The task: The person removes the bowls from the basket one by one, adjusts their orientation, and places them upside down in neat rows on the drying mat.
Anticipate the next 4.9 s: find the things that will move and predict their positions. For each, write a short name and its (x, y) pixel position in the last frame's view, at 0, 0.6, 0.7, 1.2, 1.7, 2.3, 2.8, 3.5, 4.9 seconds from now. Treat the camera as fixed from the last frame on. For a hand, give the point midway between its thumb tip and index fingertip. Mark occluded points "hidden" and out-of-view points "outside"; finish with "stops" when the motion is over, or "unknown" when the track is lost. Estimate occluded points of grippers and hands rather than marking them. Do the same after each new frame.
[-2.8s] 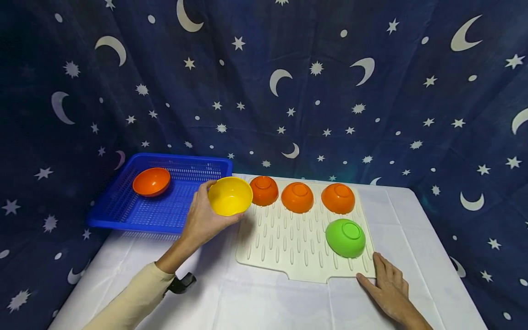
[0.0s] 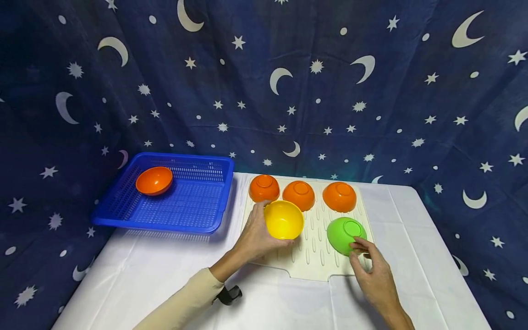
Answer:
yellow plastic bowl: (284, 221) (295, 231) (295, 231) (299, 225) (302, 214) (304, 220) (305, 229) stops
left hand: (283, 222) (294, 232) (295, 233) (294, 225) (293, 219) (295, 234) (296, 254) (297, 259) (267, 264)
right hand: (354, 247) (312, 242) (312, 241) (320, 232) (318, 231) (319, 236) (317, 247) (313, 254) (348, 261)

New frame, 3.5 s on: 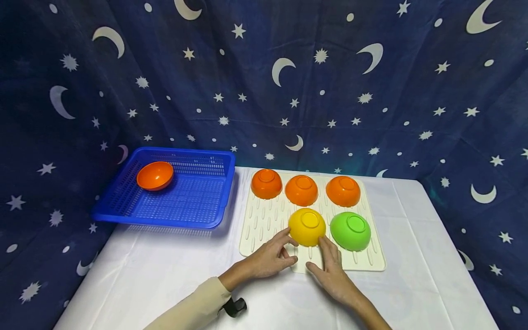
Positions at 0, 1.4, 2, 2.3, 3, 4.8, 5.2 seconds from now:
left hand: (299, 256) (269, 260) (235, 244) (215, 219) (179, 188) unknown
right hand: (316, 250) (352, 258) (388, 251) (383, 251) (376, 256) stops

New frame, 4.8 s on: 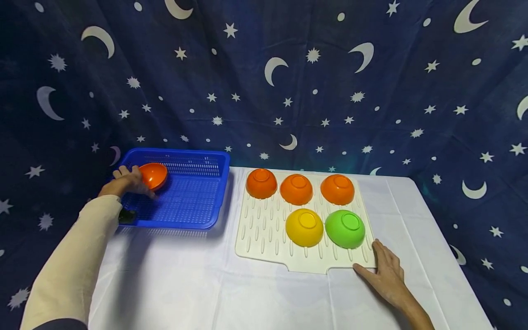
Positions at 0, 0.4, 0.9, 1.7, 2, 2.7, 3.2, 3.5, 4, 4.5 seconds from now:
orange plastic bowl: hidden hidden (150, 187) (157, 183) (162, 182) (170, 181) (176, 184) (184, 188) (203, 197) (220, 207)
right hand: (367, 255) (368, 255) (368, 254) (368, 254) (368, 255) (371, 254) (372, 254) (372, 255) (371, 244) (312, 246)

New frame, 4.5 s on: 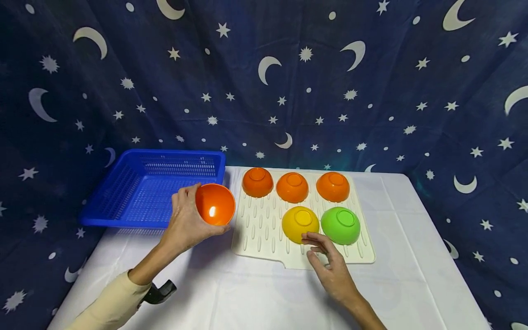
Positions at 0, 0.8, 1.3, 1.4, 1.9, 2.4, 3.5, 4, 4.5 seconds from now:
orange plastic bowl: (215, 205) (247, 234) (254, 230) (255, 229) (257, 220) (261, 204) (259, 224) (260, 221) (261, 219)
left hand: (215, 205) (247, 235) (251, 225) (249, 222) (247, 223) (248, 222) (250, 241) (251, 235) (252, 236)
right hand: (308, 243) (266, 248) (275, 236) (276, 233) (277, 225) (275, 223) (268, 243) stops

